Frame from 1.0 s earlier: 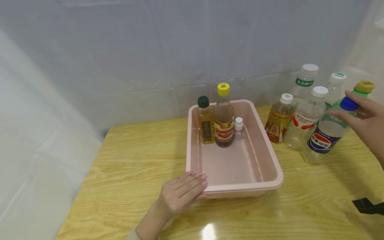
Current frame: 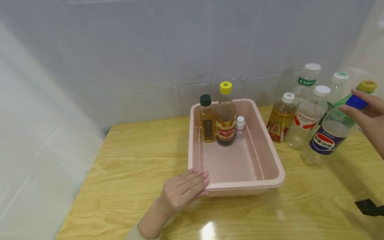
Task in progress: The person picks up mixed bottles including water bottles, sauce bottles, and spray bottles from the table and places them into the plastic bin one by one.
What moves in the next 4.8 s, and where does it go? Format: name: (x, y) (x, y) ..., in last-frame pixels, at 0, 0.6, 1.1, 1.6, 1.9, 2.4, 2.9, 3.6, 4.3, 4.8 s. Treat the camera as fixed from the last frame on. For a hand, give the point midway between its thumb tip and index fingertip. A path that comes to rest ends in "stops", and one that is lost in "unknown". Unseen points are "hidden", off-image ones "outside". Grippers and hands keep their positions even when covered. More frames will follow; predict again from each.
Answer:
Pepsi bottle with blue cap: (329, 133) (328, 131) (326, 129) (321, 124) (317, 122) (308, 118) (303, 113) (294, 105) hidden hidden
right hand: (337, 97) (337, 95) (339, 92) (333, 86) (332, 85) (322, 82) (319, 75) (314, 66) unknown

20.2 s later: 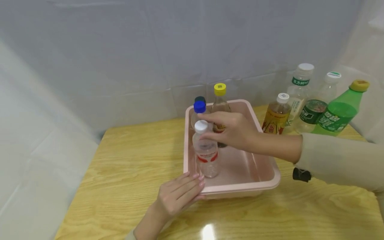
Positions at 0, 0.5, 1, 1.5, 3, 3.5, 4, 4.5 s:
right hand: (196, 128) (206, 121) (225, 110) (239, 104) (263, 94) (267, 100) (269, 99) (270, 102)

